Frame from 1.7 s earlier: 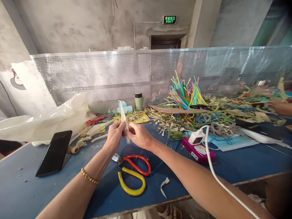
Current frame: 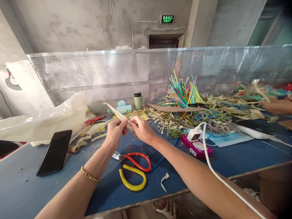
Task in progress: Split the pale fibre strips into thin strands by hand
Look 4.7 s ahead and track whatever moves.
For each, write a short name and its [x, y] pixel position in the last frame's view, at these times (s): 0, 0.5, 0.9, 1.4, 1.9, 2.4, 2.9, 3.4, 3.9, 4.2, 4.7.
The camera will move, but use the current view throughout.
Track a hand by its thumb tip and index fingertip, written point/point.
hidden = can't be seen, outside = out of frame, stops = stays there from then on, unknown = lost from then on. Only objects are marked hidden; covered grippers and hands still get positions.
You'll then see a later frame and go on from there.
pale tapered fibre strip: [120, 116] [126, 116] [129, 124] [135, 130] [133, 128] [133, 128] [129, 118] [131, 116] [125, 114] [126, 110] [116, 119]
narrow rolled pale fibre strip: [99, 137] [99, 137] [99, 137] [99, 137] [109, 130] [105, 132] [101, 134] stops
left hand: [129, 120]/[128, 125] [130, 118]/[128, 125] [133, 122]/[129, 130] [104, 130]/[105, 129] [107, 137]/[105, 135] [111, 124]/[112, 120] [137, 131]/[133, 131] [135, 126]/[133, 130] [131, 125]/[129, 128] [134, 124]/[132, 128] [129, 129]/[129, 131]
right hand: [129, 122]/[131, 125] [130, 121]/[133, 128] [129, 126]/[130, 130] [135, 130]/[137, 132] [133, 129]/[136, 130] [132, 128]/[134, 130] [132, 123]/[133, 126] [133, 120]/[134, 125] [131, 129]/[133, 131] [131, 123]/[133, 126] [132, 127]/[132, 129]

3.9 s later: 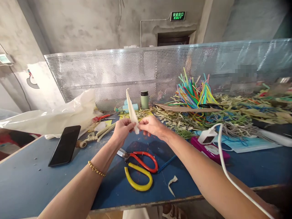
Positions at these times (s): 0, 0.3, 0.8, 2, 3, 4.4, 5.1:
red and yellow handled scissors: [138, 167] [138, 167] [138, 167] [137, 129] [139, 140] [165, 134] [163, 141]
pale tapered fibre strip: [132, 112] [133, 108] [123, 117] [88, 114] [107, 119] [113, 111] [132, 111]
left hand: [138, 124]/[135, 126] [141, 123]/[138, 127] [136, 128]/[135, 129] [106, 111]/[106, 113] [126, 114]/[122, 118] [126, 115]/[125, 120] [141, 120]/[140, 129]
right hand: [138, 128]/[139, 130] [138, 121]/[140, 125] [139, 125]/[138, 128] [128, 121]/[131, 126] [127, 125]/[130, 130] [160, 131]/[162, 129] [136, 126]/[141, 130]

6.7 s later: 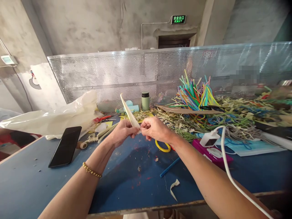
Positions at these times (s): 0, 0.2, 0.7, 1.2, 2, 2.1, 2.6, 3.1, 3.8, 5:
pale tapered fibre strip: [130, 114] [130, 114] [130, 114] [136, 115] [139, 111] [138, 112] [111, 107] [122, 109] [137, 111] [133, 115]
bunch of thin pale fibre strands: hidden hidden hidden hidden hidden hidden [146, 114] [139, 126] [140, 142] [140, 142]
left hand: [141, 130]/[138, 133] [141, 131]/[139, 133] [142, 130]/[138, 133] [141, 128]/[139, 132] [141, 126]/[137, 131] [139, 126]/[137, 131] [109, 112]/[106, 116] unknown
right hand: [142, 132]/[142, 132] [141, 133]/[142, 132] [137, 127]/[140, 129] [141, 126]/[144, 129] [138, 123]/[142, 128] [140, 122]/[143, 128] [150, 121]/[151, 124] [143, 135]/[144, 139] [139, 127]/[141, 131] [142, 131]/[142, 132]

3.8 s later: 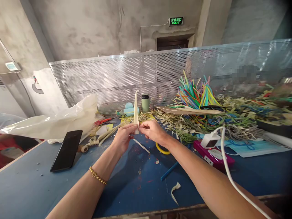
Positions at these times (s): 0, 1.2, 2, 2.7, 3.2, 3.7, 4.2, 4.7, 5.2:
pale tapered fibre strip: [136, 113] [132, 118] [133, 121] [137, 111] [132, 120] [120, 115] [121, 112] [128, 118] [140, 116]
left hand: [140, 126]/[140, 127] [139, 133]/[137, 137] [140, 135]/[139, 138] [132, 127]/[132, 131] [123, 124]/[123, 127] [110, 123]/[109, 122] [125, 123]/[126, 123] [135, 128]/[133, 130] [143, 131]/[139, 133]
right hand: [138, 129]/[141, 133] [141, 133]/[142, 135] [142, 134]/[142, 135] [140, 125]/[138, 131] [146, 123]/[144, 127] [162, 116]/[159, 117] [147, 130]/[148, 133] [144, 126]/[150, 133] [140, 130]/[143, 134]

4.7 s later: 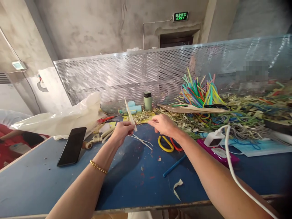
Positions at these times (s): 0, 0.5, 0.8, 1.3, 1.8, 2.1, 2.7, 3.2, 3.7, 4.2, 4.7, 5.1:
pale tapered fibre strip: [130, 116] [143, 114] [144, 115] [142, 116] [142, 117] [140, 114] [139, 126] [70, 81] [130, 123] [134, 125] [138, 125] [137, 125]
left hand: [137, 126]/[136, 128] [145, 129]/[142, 131] [144, 130]/[142, 133] [141, 133]/[141, 135] [143, 131]/[141, 135] [144, 129]/[141, 132] [140, 122]/[139, 125] [91, 102]/[89, 104] [138, 132]/[134, 135] [140, 138]/[139, 140] [138, 138]/[137, 140] [136, 139]/[137, 141]
right hand: [146, 124]/[152, 131] [143, 128]/[145, 132] [145, 131]/[145, 131] [145, 132]/[145, 132] [144, 132]/[144, 131] [143, 128]/[144, 130] [145, 129]/[145, 132] [150, 132]/[150, 136] [145, 131]/[147, 136] [139, 136]/[139, 137] stops

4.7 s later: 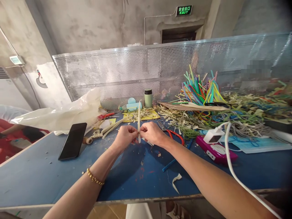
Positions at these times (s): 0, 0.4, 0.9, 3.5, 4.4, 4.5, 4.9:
pale tapered fibre strip: [139, 121] [138, 121] [136, 120] [104, 138] stops
bunch of thin pale fibre strands: [149, 142] hidden hidden [147, 139] [142, 137] [144, 138] [137, 142]
left hand: [139, 134]/[138, 136] [136, 135]/[137, 137] [138, 137]/[138, 139] [139, 138]/[146, 138] [151, 126]/[148, 127] [152, 128]/[149, 128] [148, 130]/[148, 130]
right hand: [142, 134]/[141, 136] [142, 133]/[140, 135] [142, 135]/[141, 136] [152, 123]/[150, 126] [155, 107]/[148, 108] [156, 106]/[151, 102] [149, 117]/[143, 114]

